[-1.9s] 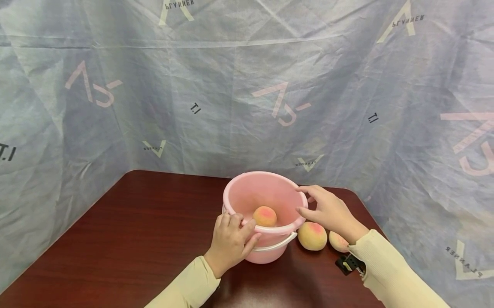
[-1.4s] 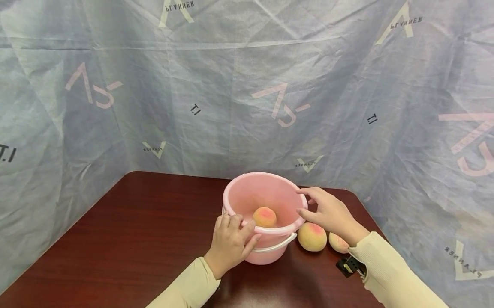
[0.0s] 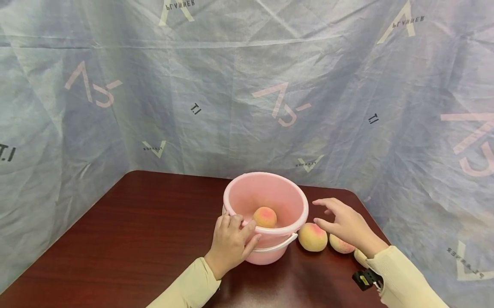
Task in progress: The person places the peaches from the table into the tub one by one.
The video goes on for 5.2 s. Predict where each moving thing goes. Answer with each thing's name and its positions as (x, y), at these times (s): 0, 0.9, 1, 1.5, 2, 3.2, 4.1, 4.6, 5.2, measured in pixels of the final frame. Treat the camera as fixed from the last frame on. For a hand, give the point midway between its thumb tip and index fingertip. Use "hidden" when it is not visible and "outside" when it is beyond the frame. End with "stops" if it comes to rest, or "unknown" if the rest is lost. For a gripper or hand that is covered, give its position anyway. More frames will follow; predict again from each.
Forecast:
right hand: (315, 212) (316, 228) (316, 227) (314, 222) (311, 223) (309, 229) (306, 229) (307, 231) (306, 234)

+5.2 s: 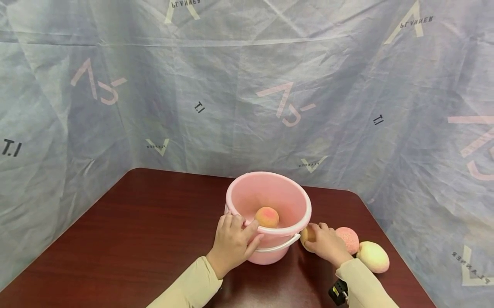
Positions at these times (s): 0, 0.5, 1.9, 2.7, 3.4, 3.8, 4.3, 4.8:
yellow peach with a pink tip: (313, 238) (312, 238) (313, 248) stops
right hand: (308, 235) (308, 236) (309, 246) (307, 252) stops

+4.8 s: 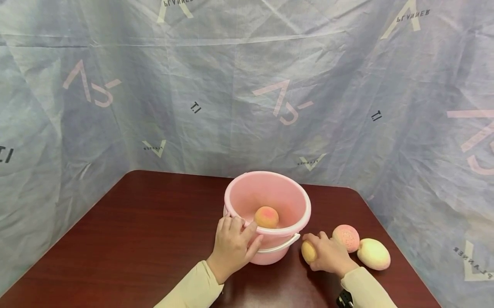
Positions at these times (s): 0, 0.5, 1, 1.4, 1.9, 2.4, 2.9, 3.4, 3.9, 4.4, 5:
yellow peach with a pink tip: (312, 251) (313, 251) (314, 248) (314, 245) (316, 239) (318, 233) (319, 227) (322, 223) (326, 217) (328, 213) (325, 206)
right hand: (310, 253) (310, 254) (311, 250) (312, 248) (313, 241) (314, 235) (316, 226) (320, 224) (324, 218) (325, 215) (325, 210)

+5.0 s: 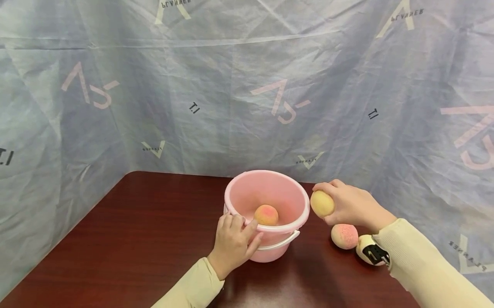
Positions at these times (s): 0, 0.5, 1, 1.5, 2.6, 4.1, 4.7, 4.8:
yellow peach with a pink tip: (323, 203) (313, 200) (295, 200) (285, 200) (279, 201) (281, 216) stops
right hand: (322, 206) (309, 203) (293, 202) (283, 201) (278, 202) (293, 194) (303, 193) (306, 193)

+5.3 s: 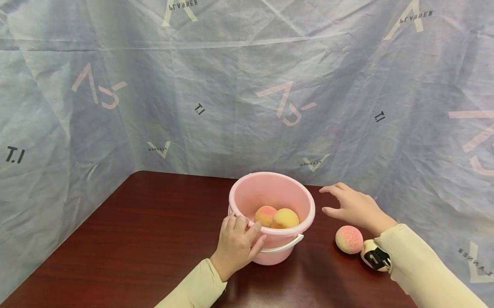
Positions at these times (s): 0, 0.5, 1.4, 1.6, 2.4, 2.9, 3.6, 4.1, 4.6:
pale peach with speckled pink blush: (349, 240) (349, 240) (349, 240) (349, 240) (349, 239) (348, 239) (346, 242) (344, 248) (342, 261)
right hand: (323, 202) (327, 211) (341, 224) (342, 227) (342, 228) (345, 233) (343, 237) (339, 249) (337, 263)

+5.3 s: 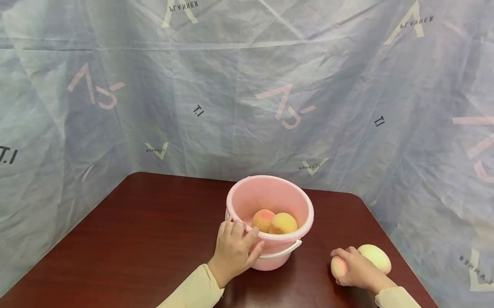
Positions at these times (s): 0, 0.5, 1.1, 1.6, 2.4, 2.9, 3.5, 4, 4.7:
pale peach with speckled pink blush: (340, 267) (340, 267) (340, 267) (340, 267) (334, 256) (338, 235) (334, 213) (327, 207) (321, 205)
right hand: (335, 270) (335, 271) (334, 271) (335, 271) (330, 258) (333, 236) (330, 214) (324, 207) (316, 206)

